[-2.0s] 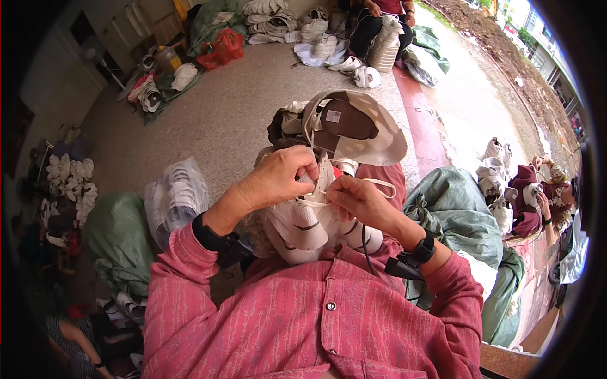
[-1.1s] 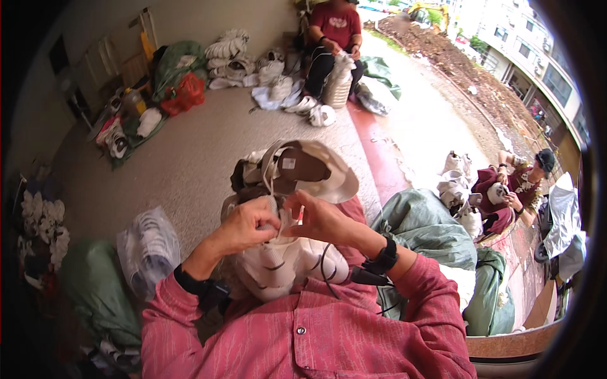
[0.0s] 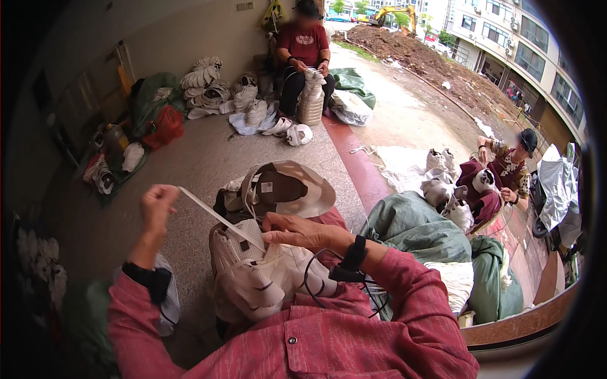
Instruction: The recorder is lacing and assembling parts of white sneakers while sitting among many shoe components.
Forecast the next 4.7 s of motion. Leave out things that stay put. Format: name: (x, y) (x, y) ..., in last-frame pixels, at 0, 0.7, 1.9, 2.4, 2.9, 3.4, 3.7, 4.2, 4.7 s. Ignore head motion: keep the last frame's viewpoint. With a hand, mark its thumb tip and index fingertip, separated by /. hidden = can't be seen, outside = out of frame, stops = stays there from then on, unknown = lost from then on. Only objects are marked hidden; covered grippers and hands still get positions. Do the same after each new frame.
white shoelace: (228, 225) (254, 252) (251, 260) (256, 254) stops
left hand: (167, 190)/(166, 191) (218, 299)/(226, 282) (244, 289)/(244, 278) (254, 247)/(255, 233) (254, 237)/(243, 236) (235, 217)/(228, 231) (236, 232)/(230, 220) (252, 242)/(242, 237) (254, 245)/(242, 247)
right hand: (265, 237)/(269, 235) (283, 229)/(276, 220) (267, 237)/(261, 225) (272, 262)/(269, 259) (279, 256)/(268, 253) (278, 261)/(272, 253) (271, 245)/(267, 240) (270, 261)/(267, 256) (278, 258)/(270, 253)

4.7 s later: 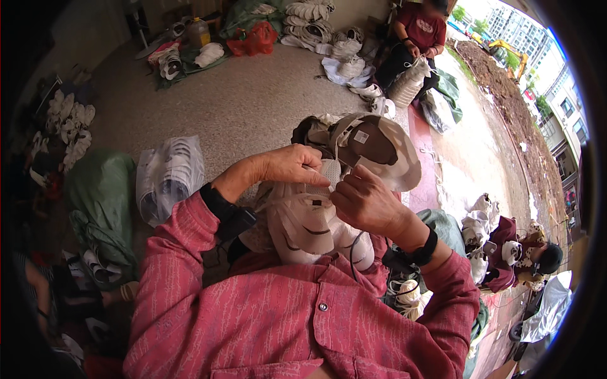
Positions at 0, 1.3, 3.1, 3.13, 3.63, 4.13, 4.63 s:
white shoelace: (321, 192) (337, 197) (301, 198) stops
left hand: (326, 185)/(309, 181) (267, 200)/(264, 220) (294, 195)/(293, 201) (294, 195)/(293, 200) (299, 188)/(297, 176) (293, 201)/(303, 182) (302, 209)/(293, 189)
right hand: (343, 209)/(338, 201) (465, 193)/(462, 174) (309, 208)/(313, 198) (309, 207)/(313, 198) (311, 207)/(312, 197) (320, 177)/(317, 172) (318, 186)/(313, 184)

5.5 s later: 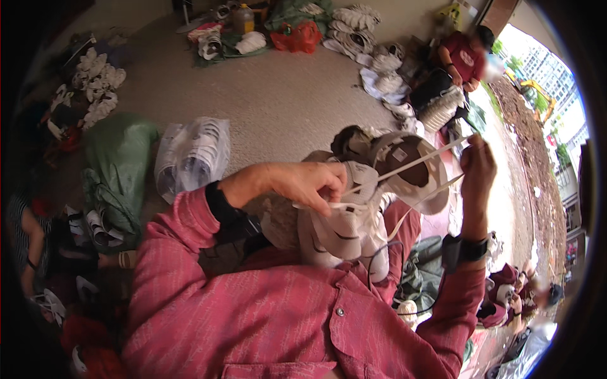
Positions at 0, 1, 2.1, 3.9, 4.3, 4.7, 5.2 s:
white sneaker upper: (341, 213) (342, 211) (357, 208) (345, 218) (345, 216) (349, 218) (351, 211)
white shoelace: (377, 180) (399, 191) (386, 196) (363, 207) (364, 204) (366, 203) (358, 196)
left hand: (329, 214)/(331, 203) (347, 203)/(355, 186) (313, 88)/(322, 103) (358, 203)/(362, 199) (355, 199)/(359, 196) (357, 198)/(363, 195) (347, 159)/(345, 159)

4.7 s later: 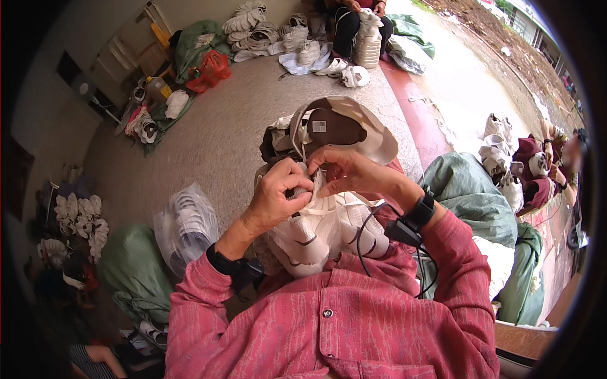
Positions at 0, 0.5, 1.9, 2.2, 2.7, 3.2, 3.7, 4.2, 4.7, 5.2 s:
white sneaker upper: (303, 220) (298, 215) (298, 218) (298, 218) (295, 217) (291, 215) (292, 219) (292, 217) (291, 222) (296, 210)
white shoelace: (315, 194) (299, 195) (296, 193) (299, 195) (291, 189) (231, 192) (256, 208) (279, 198) (278, 205) (279, 197)
left hand: (305, 194)/(308, 189) (267, 170)/(263, 172) (286, 198)/(282, 186) (289, 201)/(288, 193) (277, 191)/(275, 185) (130, 196)/(141, 201) (134, 235)/(138, 233) (199, 225)/(215, 231) (241, 197)/(249, 201) (169, 221)/(170, 216)
right hand: (322, 192)/(314, 169) (315, 178)/(318, 179) (307, 188)/(307, 180) (301, 179)/(303, 174) (307, 178)/(306, 172) (310, 196)/(307, 189) (303, 207)/(303, 197) (289, 200)/(288, 193) (274, 200)/(278, 192) (356, 162)/(351, 160)

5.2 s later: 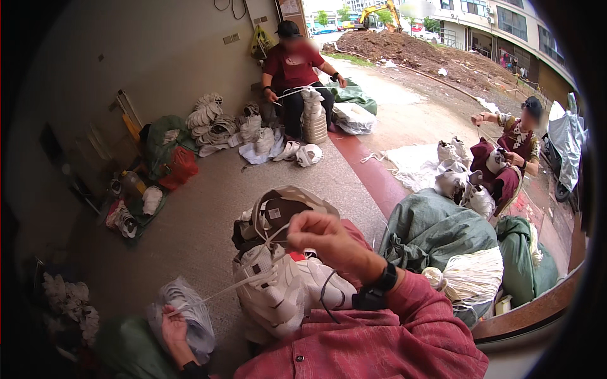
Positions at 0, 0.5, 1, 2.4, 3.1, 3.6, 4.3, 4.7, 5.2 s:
white shoelace: (254, 278) (267, 274) (259, 279) (274, 277) (259, 283) (252, 290) (258, 264) (292, 239) (267, 275)
left hand: (161, 311)/(162, 306) (144, 324)/(144, 315) (233, 273)/(243, 276) (253, 275)/(250, 278) (251, 290)/(247, 279) (253, 289)/(247, 282) (252, 298)/(251, 289) (256, 283)/(258, 270) (246, 251)/(250, 260)
right hand: (297, 236)/(293, 235) (451, 193)/(449, 193) (278, 302)/(272, 292) (286, 309)/(277, 306) (288, 306)/(283, 302) (263, 271)/(254, 271) (311, 136)/(304, 140) (368, 83)/(358, 81) (300, 274)/(302, 270)

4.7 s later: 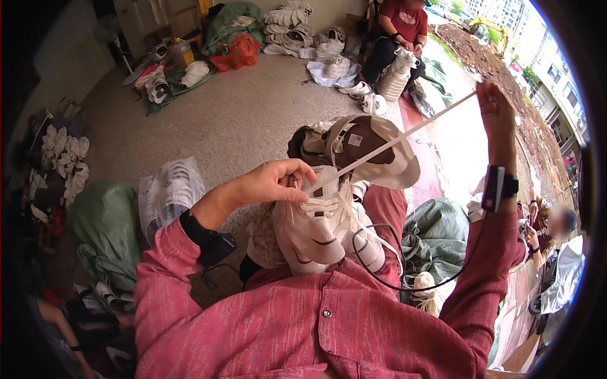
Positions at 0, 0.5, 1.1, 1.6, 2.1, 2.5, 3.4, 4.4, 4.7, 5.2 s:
white shoelace: (341, 172) (318, 200) (357, 193) (326, 201) (319, 203) (323, 196) (312, 193) (311, 182) (293, 185) (246, 196)
left hand: (308, 205)/(314, 191) (310, 164)/(308, 174) (311, 185)/(305, 162) (327, 176)/(323, 167) (314, 199)/(326, 171) (315, 198)/(328, 169) (321, 170)/(326, 166) (317, 164)/(321, 159) (306, 156)/(309, 144) (144, 140)/(165, 113)
right hand: (492, 89)/(485, 80) (353, 216)/(353, 212) (500, 200)/(497, 189) (354, 197)/(351, 194) (338, 202)/(336, 197) (338, 197)/(329, 191) (327, 195)/(324, 184) outside/(390, 2) (352, 176)/(348, 172) (308, 190)/(305, 179)

